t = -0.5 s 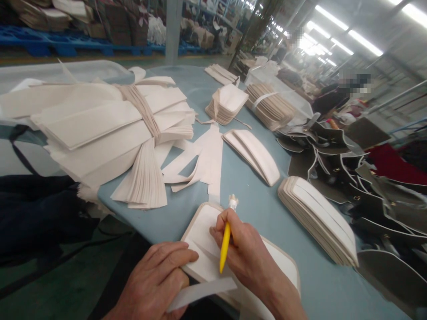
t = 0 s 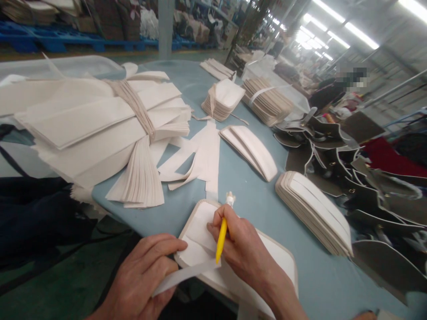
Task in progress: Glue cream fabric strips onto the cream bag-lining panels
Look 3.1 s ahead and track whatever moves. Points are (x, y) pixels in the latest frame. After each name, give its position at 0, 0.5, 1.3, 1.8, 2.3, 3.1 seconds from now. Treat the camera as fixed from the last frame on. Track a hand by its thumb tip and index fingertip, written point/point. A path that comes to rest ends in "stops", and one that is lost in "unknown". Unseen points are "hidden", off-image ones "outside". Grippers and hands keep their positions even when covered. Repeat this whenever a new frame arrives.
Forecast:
yellow-handled glue brush: (223, 231) (221, 231) (222, 233) (220, 233) (218, 234) (262, 250)
cream fabric strip: (181, 276) (117, 273) (168, 280) (162, 279) (168, 277) (184, 270)
cream fabric strip: (206, 242) (207, 232) (204, 233) (204, 233) (203, 233) (228, 244)
left hand: (172, 272)/(178, 276) (174, 238)/(143, 265) (173, 244)/(192, 236) (171, 246)/(190, 236) (164, 241)/(178, 234) (174, 239)/(196, 233)
right hand: (215, 228)/(216, 230) (218, 230)/(215, 229) (213, 229)/(216, 228) (215, 230)/(217, 224) (214, 227)/(216, 224) (246, 242)/(251, 239)

